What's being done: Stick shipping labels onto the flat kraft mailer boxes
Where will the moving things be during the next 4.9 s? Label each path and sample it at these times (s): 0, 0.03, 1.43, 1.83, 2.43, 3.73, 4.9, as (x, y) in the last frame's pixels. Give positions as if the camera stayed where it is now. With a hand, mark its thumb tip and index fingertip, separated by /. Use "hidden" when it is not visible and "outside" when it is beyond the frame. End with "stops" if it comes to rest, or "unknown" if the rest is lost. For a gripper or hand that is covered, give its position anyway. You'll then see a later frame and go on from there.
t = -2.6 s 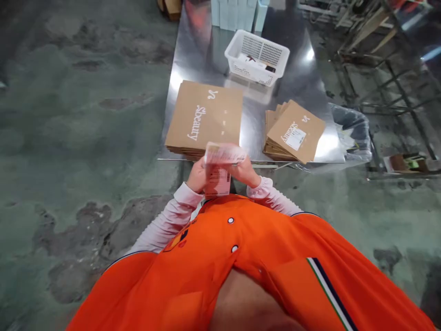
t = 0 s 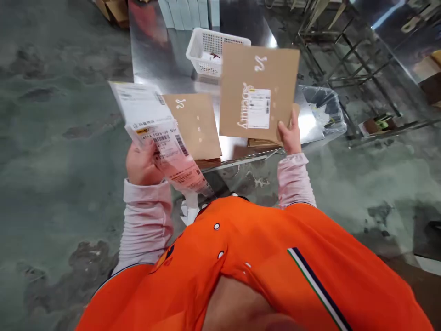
strip of shipping labels: (157, 136) (164, 139) (192, 170) (153, 172) (134, 108) (194, 165) (125, 118)
flat kraft mailer box: (258, 94) (264, 98) (273, 122) (273, 122) (273, 122) hidden hidden
flat kraft mailer box: (193, 126) (193, 126) (193, 126) (193, 126) (224, 87) (261, 126) hidden
flat kraft mailer box: hidden hidden hidden hidden (179, 124) (179, 124) (252, 98)
left hand: (158, 138)/(155, 128) (161, 142)/(154, 129) (199, 193)/(198, 191) (137, 154)/(143, 154) (151, 132)/(152, 130) (200, 179)/(201, 177) (152, 135)/(151, 138)
right hand: (274, 119)/(286, 108) (278, 119)/(291, 109) (178, 121)/(181, 109) (188, 183)/(184, 177) (265, 121)/(261, 119) (184, 120)/(185, 115) (274, 120)/(279, 113)

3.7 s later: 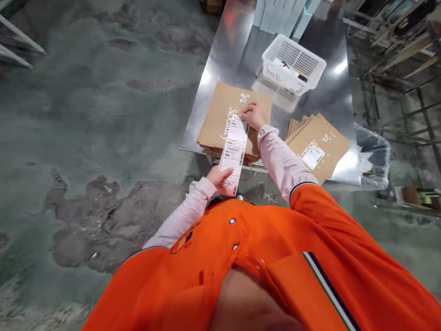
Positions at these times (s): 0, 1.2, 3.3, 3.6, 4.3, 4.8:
strip of shipping labels: (233, 156) (217, 96) hidden hidden (239, 169) (229, 156)
flat kraft mailer box: (233, 120) (315, 119) (322, 148) hidden hidden hidden
flat kraft mailer box: hidden (249, 121) (249, 121) (327, 128) (319, 151) (319, 151)
left hand: (238, 171)/(234, 169) (229, 117)/(221, 119) unknown
right hand: (241, 113)/(243, 109) (328, 148)/(333, 143) (252, 138)/(264, 135) (321, 153)/(332, 150) (244, 159)/(243, 155) (238, 115)/(243, 109)

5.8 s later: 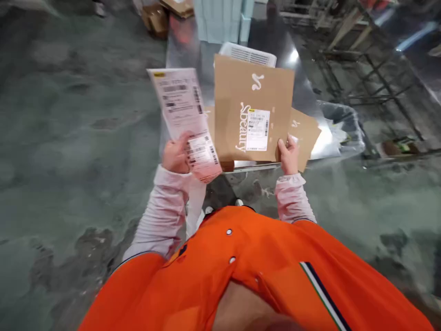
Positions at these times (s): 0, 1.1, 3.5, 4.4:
strip of shipping labels: (186, 124) (208, 178) (180, 121) (209, 177)
flat kraft mailer box: hidden (200, 136) (295, 119) (317, 146)
left hand: (192, 130)/(194, 138) (207, 165)/(207, 171) (196, 146)/(189, 139) (207, 162)/(202, 174)

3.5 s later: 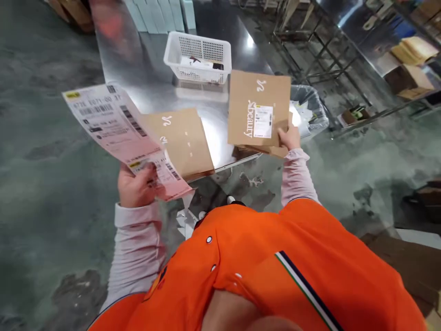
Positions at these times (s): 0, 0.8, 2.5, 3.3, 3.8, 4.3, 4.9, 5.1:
strip of shipping labels: (127, 138) (186, 189) (193, 173) (185, 188) (181, 196) (151, 152) (189, 165) (186, 191)
flat kraft mailer box: (259, 109) (284, 132) (284, 132) (284, 132) hidden hidden hidden hidden
flat kraft mailer box: hidden hidden (166, 147) (166, 147) (166, 147) (175, 144) (257, 124) (257, 124)
left hand: (157, 162)/(147, 155) (178, 174)/(176, 187) (194, 177)/(190, 173) (181, 175)/(179, 181) (174, 206)/(177, 208) (150, 155)/(148, 158) (188, 174)/(189, 177) (184, 185)/(184, 182)
right hand: (269, 128)/(276, 123) (175, 173)/(182, 172) (220, 164)/(218, 149) (171, 158)/(174, 157) (166, 161)/(161, 144) (199, 158)/(208, 148) (216, 167)/(215, 153) (186, 199)/(186, 188)

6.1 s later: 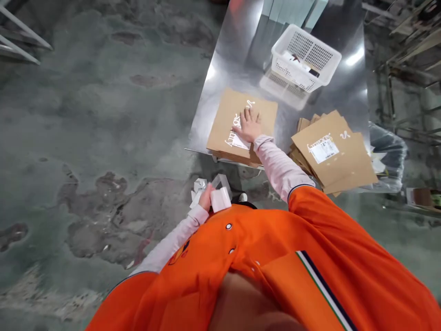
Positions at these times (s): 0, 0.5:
strip of shipping labels: (220, 195) (219, 159)
left hand: (211, 181)/(213, 196) (227, 143)/(214, 131)
right hand: (234, 127)/(241, 113) (258, 150)/(268, 146)

